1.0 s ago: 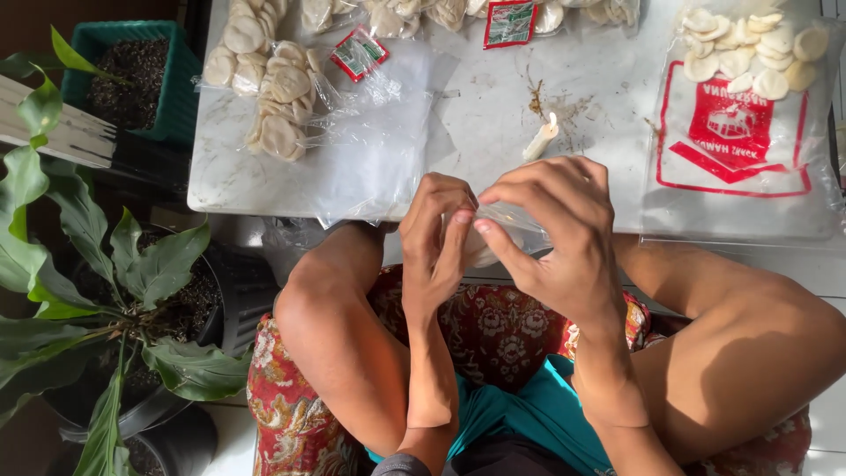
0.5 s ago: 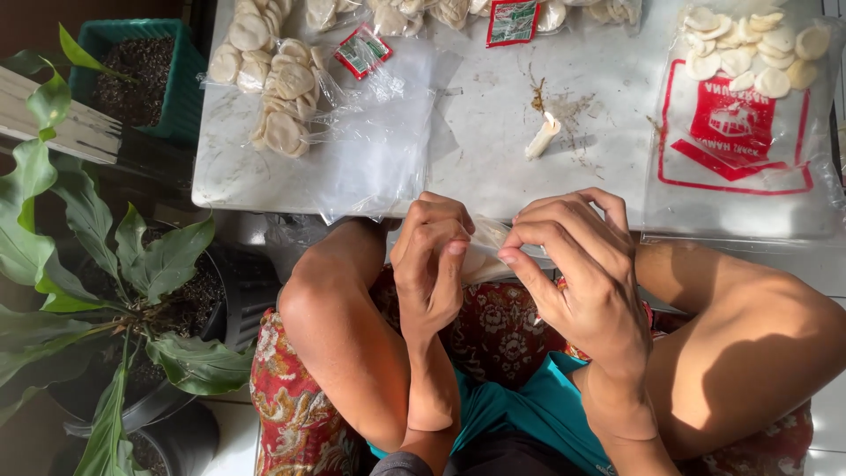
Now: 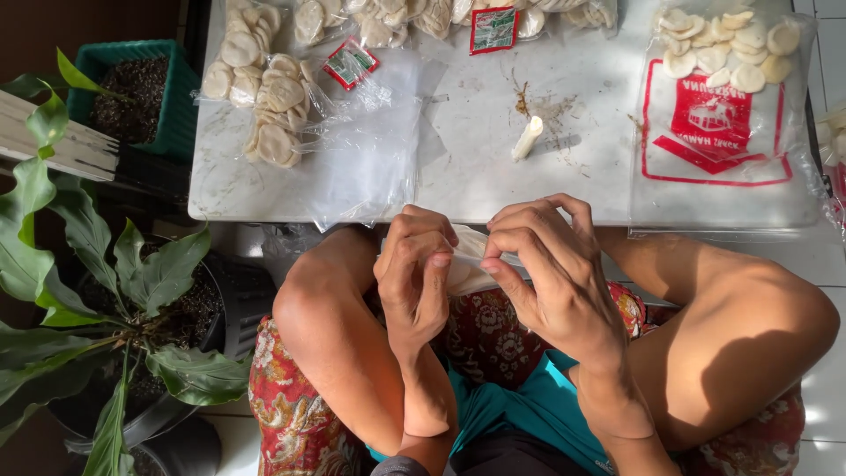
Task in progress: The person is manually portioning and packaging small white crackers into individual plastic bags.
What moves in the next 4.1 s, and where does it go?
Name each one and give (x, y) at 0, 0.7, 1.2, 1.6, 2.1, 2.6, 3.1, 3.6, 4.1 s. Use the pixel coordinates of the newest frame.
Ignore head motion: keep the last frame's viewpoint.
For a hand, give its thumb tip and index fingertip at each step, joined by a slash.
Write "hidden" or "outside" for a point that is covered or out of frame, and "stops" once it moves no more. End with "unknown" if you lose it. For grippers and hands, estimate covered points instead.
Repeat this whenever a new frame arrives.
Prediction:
small clear plastic bag of white crackers: (468, 262) (476, 267) (477, 269) (481, 267) (493, 263) (519, 260) (531, 266) (562, 275) (559, 273)
left hand: (453, 249)/(454, 253) (447, 246)/(452, 251) (436, 244)/(445, 251) (429, 240)/(445, 249) (444, 230)/(458, 240) (473, 226)/(491, 239) (477, 232)/(487, 238) (556, 276)/(547, 237) (543, 267)/(540, 267)
right hand: (472, 258)/(492, 253) (500, 269)/(522, 263) (525, 271)/(545, 268) (545, 268)/(554, 272) (573, 260)/(573, 270) (586, 282)/(584, 251) (611, 261)/(605, 262) (597, 260)/(597, 266) (606, 268)/(601, 273)

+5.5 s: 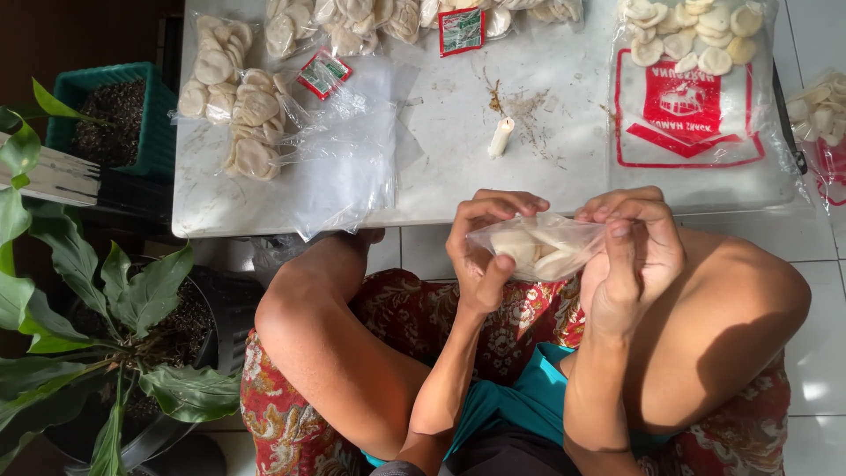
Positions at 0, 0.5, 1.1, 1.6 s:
small clear plastic bag of white crackers: (538, 247) (549, 252) (544, 270) (529, 269)
left hand: (513, 260)/(515, 216) (511, 246)/(513, 251) (516, 298)/(503, 255) (490, 272)/(489, 265)
right hand: (612, 219)/(613, 220) (645, 235)/(618, 207) (580, 281)/(557, 224) (587, 279)/(572, 241)

